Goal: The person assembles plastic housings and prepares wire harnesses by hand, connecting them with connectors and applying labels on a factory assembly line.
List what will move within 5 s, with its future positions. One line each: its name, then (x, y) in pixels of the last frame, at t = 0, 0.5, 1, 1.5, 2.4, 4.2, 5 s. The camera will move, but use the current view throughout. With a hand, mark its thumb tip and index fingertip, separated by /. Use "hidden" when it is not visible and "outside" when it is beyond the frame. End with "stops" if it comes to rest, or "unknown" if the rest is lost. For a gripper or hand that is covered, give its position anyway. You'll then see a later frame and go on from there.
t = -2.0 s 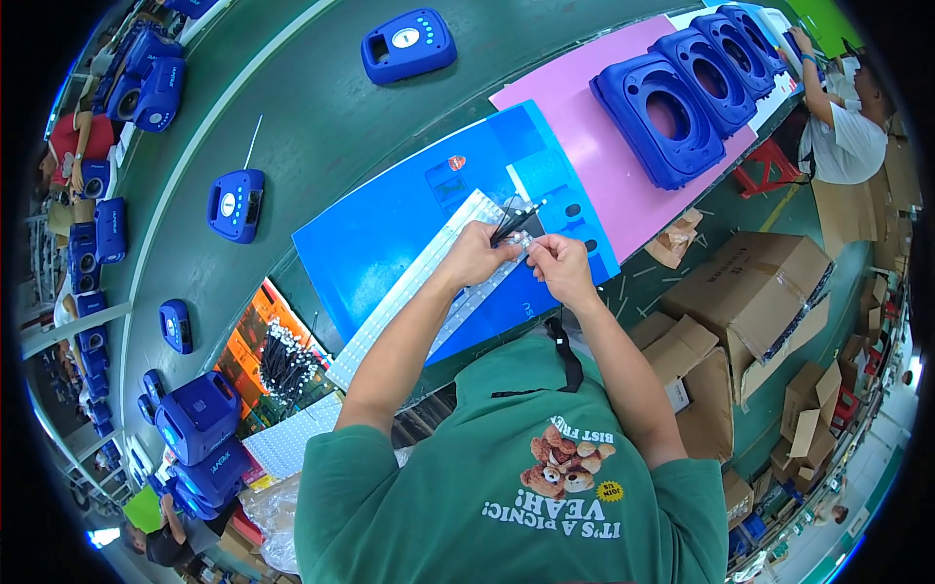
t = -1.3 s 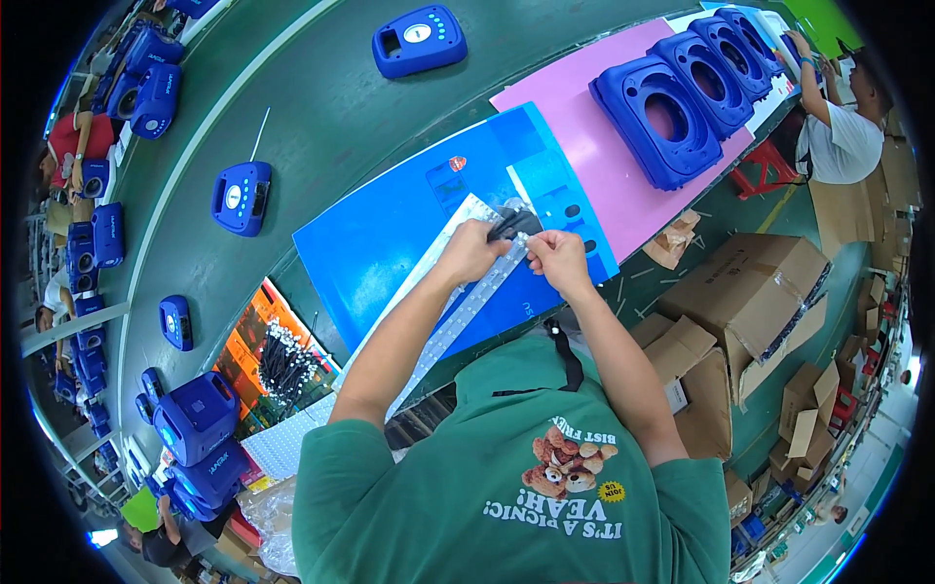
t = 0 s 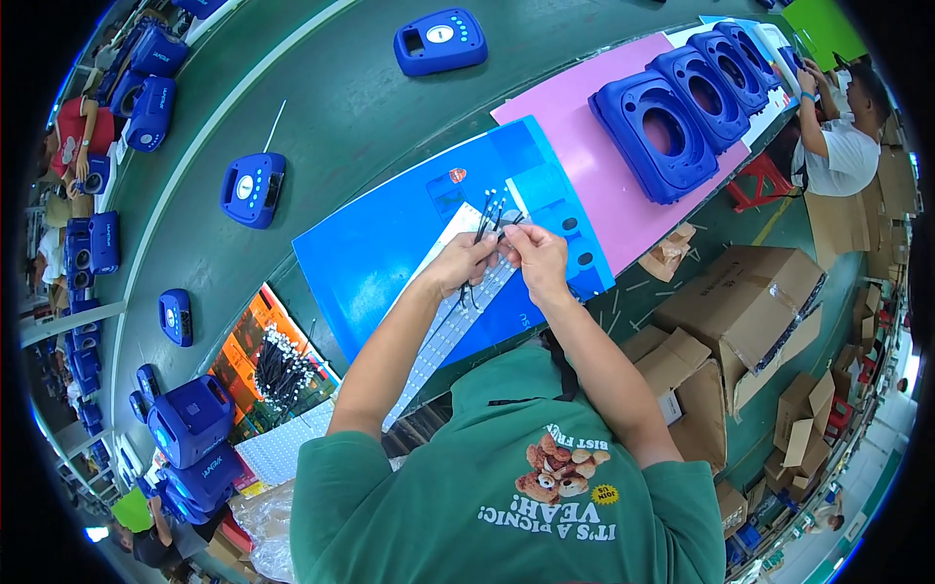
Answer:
bundle of black wires with white connectors: (484, 229) (492, 226) (482, 232) (485, 233) (492, 232) (467, 229) (427, 243)
left hand: (495, 234)/(498, 255) (494, 236)/(492, 248) (503, 246)/(505, 245) (505, 246)/(506, 244) (509, 246)/(506, 259) (481, 230)/(486, 247) (449, 240)/(447, 253)
right hand: (509, 227)/(505, 233) (538, 249)/(537, 261) (511, 249)/(510, 250) (513, 248)/(507, 256) (517, 247)/(516, 253) (506, 209)/(499, 219) (504, 199)/(501, 205)

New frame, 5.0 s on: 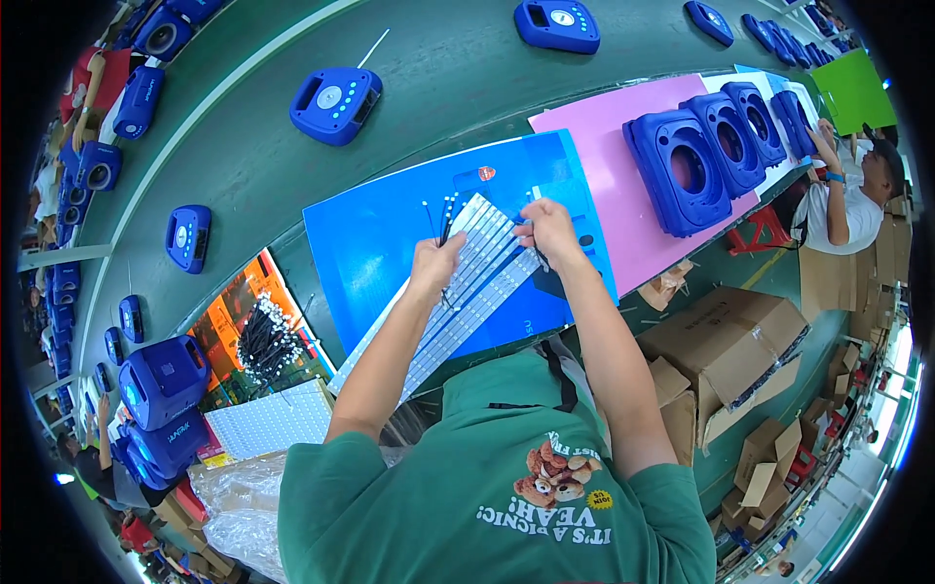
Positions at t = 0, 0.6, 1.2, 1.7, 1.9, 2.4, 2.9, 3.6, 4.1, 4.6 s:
bundle of black wires with white connectors: (444, 235) (493, 229) (487, 233) (491, 232) (493, 233) (498, 234) (503, 238) (493, 233) (494, 239) (500, 239)
bunch of long white LED strips: (444, 308) (453, 315) (455, 326) (455, 328) stops
left hand: (466, 236)/(462, 248) (512, 256)/(505, 256) (513, 258)/(505, 259) (514, 258)/(508, 259) (515, 259)/(510, 260) (516, 263)/(512, 261) (520, 266)/(516, 264) (510, 262)/(506, 260) (499, 229)/(513, 251) (514, 249)/(522, 248)
right hand: (528, 205)/(523, 210) (541, 230)/(531, 235) (531, 253)/(528, 252) (529, 256)/(533, 253) (529, 256)/(529, 257) (529, 259)/(525, 265) (528, 262)/(523, 266) (520, 238)/(512, 236) (536, 235)/(526, 230) (532, 226)/(523, 222)

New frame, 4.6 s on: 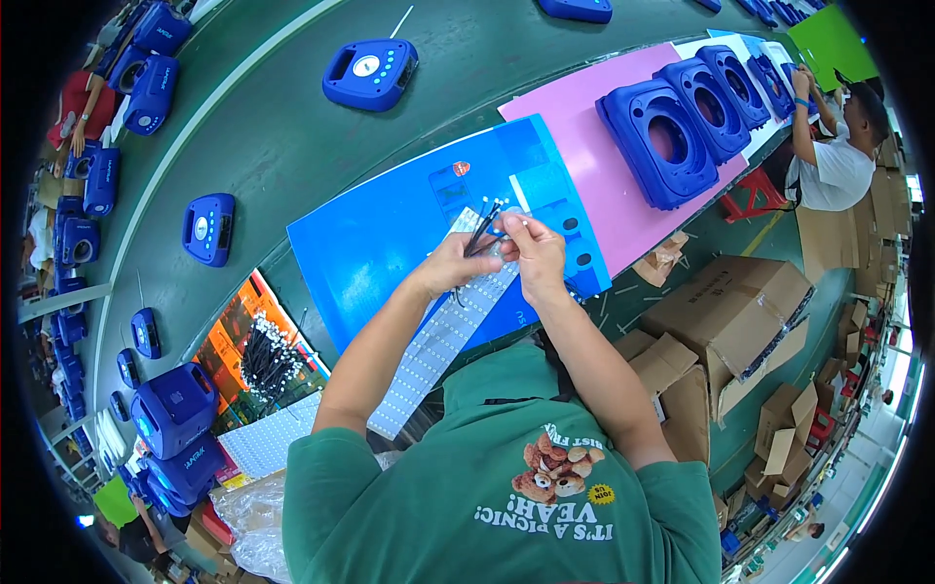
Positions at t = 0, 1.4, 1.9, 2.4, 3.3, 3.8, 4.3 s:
bundle of black wires with white connectors: (479, 234) (467, 230) (471, 231) (473, 233) (482, 235) (464, 221) (487, 234)
left hand: (493, 242)/(503, 240) (493, 246)/(478, 245) (502, 246)/(499, 244) (502, 250)/(500, 242) (500, 254)/(500, 249) (486, 238)/(487, 237) (505, 256)/(506, 257)
right hand: (509, 217)/(500, 213) (513, 253)/(504, 238) (511, 250)/(512, 243) (512, 248)/(512, 255) (510, 248)/(507, 258) (525, 232)/(524, 229) (513, 208)/(507, 208)

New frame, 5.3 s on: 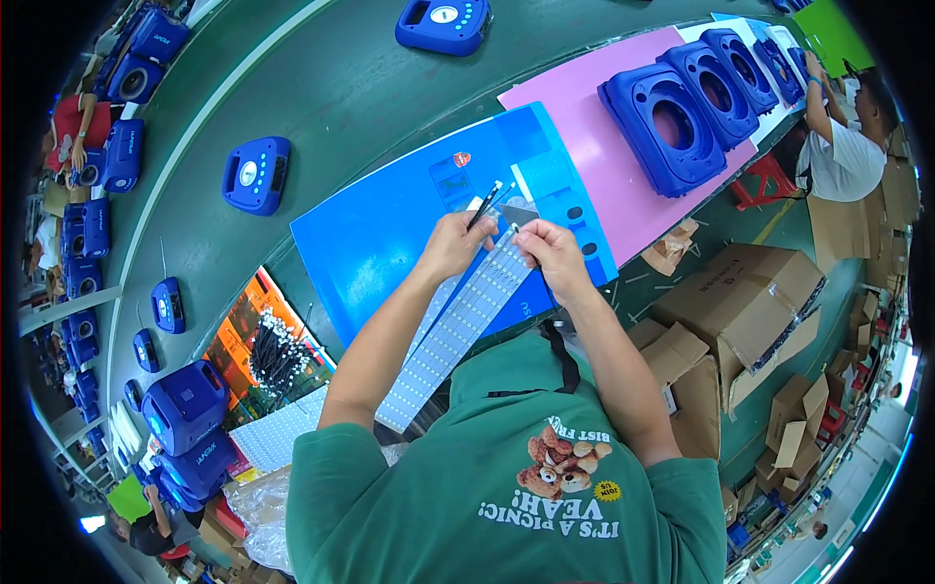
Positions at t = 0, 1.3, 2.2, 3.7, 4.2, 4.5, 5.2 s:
left hand: (492, 221)/(494, 231) (501, 235)/(503, 237) (478, 216)/(492, 235) (491, 250)/(480, 247) (490, 253)/(483, 250) (485, 250)/(479, 250) (493, 245)/(491, 245)
right hand: (518, 234)/(513, 240) (513, 227)/(513, 235) (512, 214)/(505, 215) (522, 227)/(511, 237) (521, 243)/(515, 248) (537, 238)/(539, 236) (508, 247)/(504, 248)

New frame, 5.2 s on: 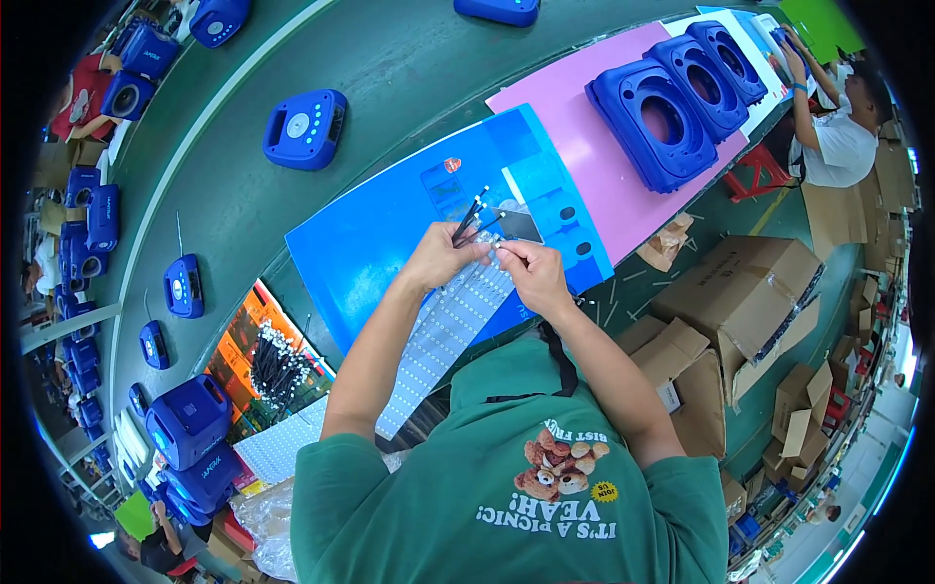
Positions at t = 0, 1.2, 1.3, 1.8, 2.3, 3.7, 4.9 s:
left hand: (487, 248)/(485, 249) (486, 250)/(475, 248) (486, 249)/(477, 248) (486, 249)/(480, 250) (482, 248)/(480, 252) (484, 247)/(485, 249) (464, 225)/(483, 242)
right hand: (502, 250)/(498, 251) (497, 252)/(493, 261) (499, 250)/(494, 259) (498, 249)/(492, 258) (496, 250)/(493, 259) (496, 247)/(490, 255) (482, 219)/(478, 236)

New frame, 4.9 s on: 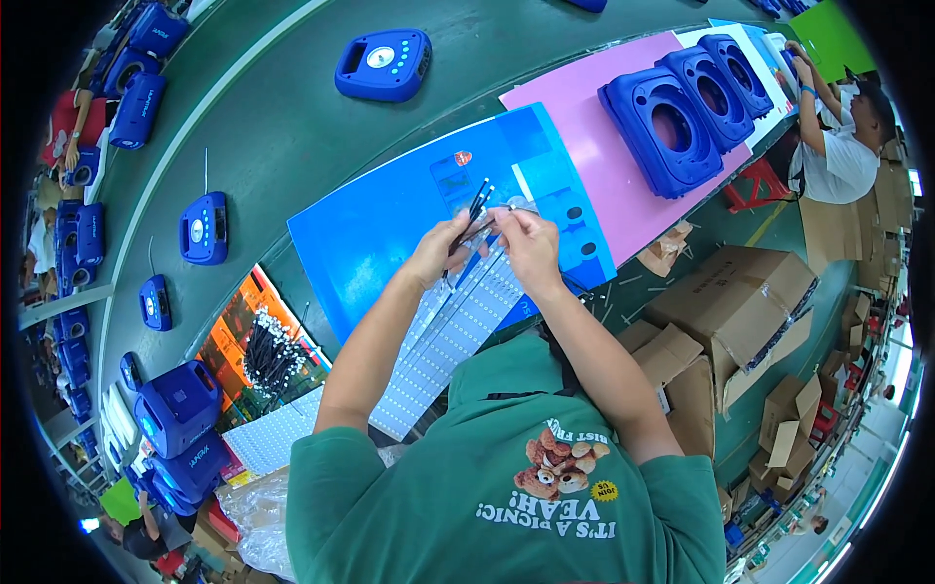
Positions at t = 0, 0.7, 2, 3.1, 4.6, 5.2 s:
left hand: (473, 218)/(491, 237) (487, 234)/(488, 238) (488, 240)/(489, 250) (475, 228)/(473, 226) (494, 241)/(498, 240) (494, 238)/(498, 234)
right hand: (493, 213)/(487, 230) (499, 235)/(490, 244) (501, 236)/(504, 241) (510, 228)/(511, 230) (505, 246)/(501, 254) (508, 241)/(505, 249)

